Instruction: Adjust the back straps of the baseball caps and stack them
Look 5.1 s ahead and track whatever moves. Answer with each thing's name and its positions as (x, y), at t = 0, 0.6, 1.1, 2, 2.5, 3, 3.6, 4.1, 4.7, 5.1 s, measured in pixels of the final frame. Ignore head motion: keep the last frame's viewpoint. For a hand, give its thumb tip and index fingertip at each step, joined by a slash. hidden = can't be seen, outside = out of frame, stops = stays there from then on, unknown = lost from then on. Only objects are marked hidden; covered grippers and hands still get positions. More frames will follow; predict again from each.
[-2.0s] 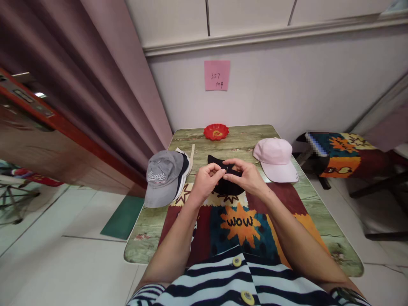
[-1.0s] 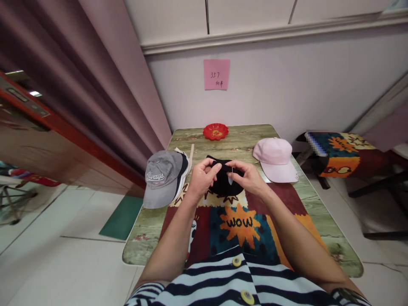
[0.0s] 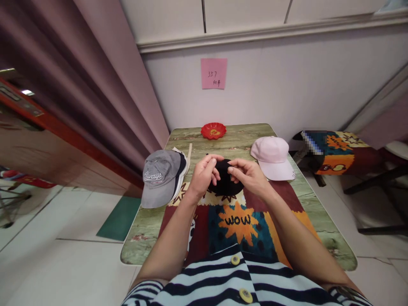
left hand: (219, 160)/(223, 161) (232, 174)/(228, 174) (232, 174)/(226, 171) (231, 177)/(233, 171) (226, 174)/(228, 170) (222, 173)/(220, 177) (222, 173)/(218, 176) (214, 174)/(211, 176) (208, 170)/(205, 173) (220, 171)/(222, 172)
right hand: (227, 169)/(225, 168) (235, 165)/(237, 170) (234, 168)/(235, 172) (235, 173)/(236, 175) (227, 179)/(225, 168) (226, 176)/(225, 169) (226, 175)/(222, 169) (227, 175)/(225, 170) (231, 175)/(231, 170) (231, 172)/(226, 173)

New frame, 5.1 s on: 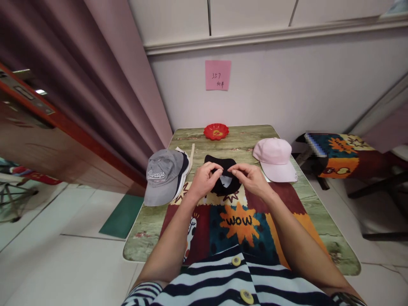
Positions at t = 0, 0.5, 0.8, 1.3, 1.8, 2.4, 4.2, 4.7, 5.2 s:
black baseball cap: (223, 175) (223, 176) (223, 177) (223, 178) (223, 178) (219, 179) (222, 181) (221, 187) (226, 179)
left hand: (222, 170)/(224, 171) (220, 174)/(219, 176) (221, 177)/(217, 180) (218, 178)/(217, 182) (202, 178)/(212, 174) (199, 185)/(206, 181) (191, 163)/(210, 160) (184, 169)/(212, 162) (205, 177)/(215, 174)
right hand: (233, 171)/(228, 172) (233, 173)/(237, 181) (235, 175)/(239, 184) (229, 178)/(233, 186) (251, 178)/(242, 169) (230, 184)/(228, 177) (239, 172)/(238, 172) unknown

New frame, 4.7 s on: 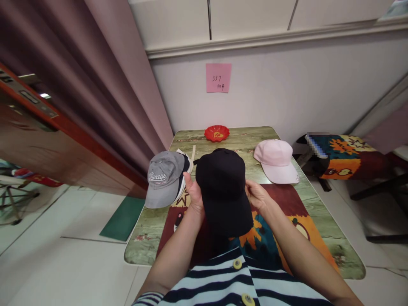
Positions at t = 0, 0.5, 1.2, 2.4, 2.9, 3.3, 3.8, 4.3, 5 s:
black baseball cap: (223, 189) (228, 181) (232, 164) (278, 151) (275, 155) (273, 154) (273, 159) (272, 159) (275, 162)
left hand: (186, 171)/(213, 164) (207, 179)/(217, 175) (225, 181)/(226, 180) (229, 198)/(229, 197) (229, 198)/(229, 198) (229, 198)/(230, 198) (229, 198)/(230, 199) (229, 199)/(230, 199) (228, 201)/(230, 202)

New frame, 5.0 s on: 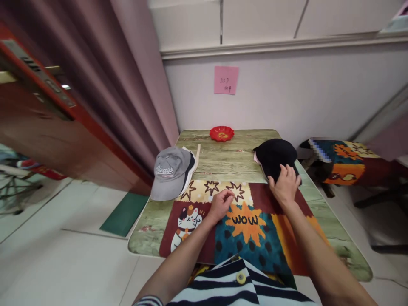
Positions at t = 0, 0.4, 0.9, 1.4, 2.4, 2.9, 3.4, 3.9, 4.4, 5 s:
gray "Always" baseball cap: (170, 172) (170, 172) (172, 173) (179, 171) (200, 165) (232, 183) (231, 184) (233, 184) (237, 158) (232, 168)
left hand: (232, 197)/(234, 198) (228, 193)/(229, 193) (168, 158)/(165, 158) unknown
right hand: (269, 176)/(277, 165) (233, 176)/(232, 177) (232, 180)/(231, 181) (231, 179)/(231, 180) (235, 177)/(228, 175) (242, 175)/(234, 174) (244, 173)/(235, 171) (248, 171)/(243, 171) unknown

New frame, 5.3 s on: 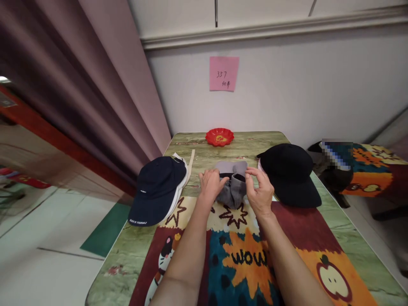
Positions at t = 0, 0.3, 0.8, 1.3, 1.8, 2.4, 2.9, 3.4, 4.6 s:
left hand: (230, 179)/(222, 180) (221, 184)/(222, 179) (224, 166)/(222, 168) (235, 171)/(236, 162) (238, 173)/(238, 167) (236, 172)/(236, 168) (233, 170)/(234, 166) (235, 171)/(233, 165) (232, 170)/(230, 163)
right hand: (248, 176)/(244, 173) (230, 176)/(236, 177) (243, 168)/(242, 168) (236, 165)/(235, 170) (236, 166)/(239, 172) (234, 167)/(237, 173) (243, 159)/(238, 165) (236, 168)/(237, 176) (234, 165)/(235, 174)

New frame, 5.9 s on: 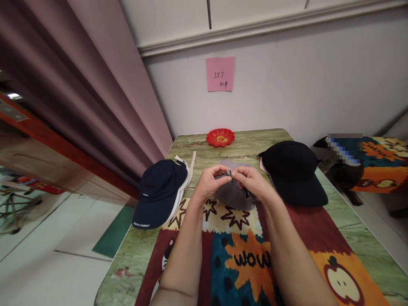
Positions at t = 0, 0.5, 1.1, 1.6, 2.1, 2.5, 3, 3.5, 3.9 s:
left hand: (234, 179)/(231, 173) (226, 169)/(224, 174) (221, 167)/(219, 172) (229, 183)/(222, 185) (231, 194)/(225, 183) (231, 191)/(228, 185) (230, 191)/(230, 187) (232, 199)/(233, 194) (233, 203)/(231, 190)
right hand: (231, 174)/(236, 182) (228, 174)/(233, 181) (225, 176)/(225, 171) (231, 190)/(233, 191) (237, 181)/(240, 188) (235, 182)/(234, 187) (228, 187)/(225, 184) (233, 194)/(231, 193) (235, 194)/(232, 192)

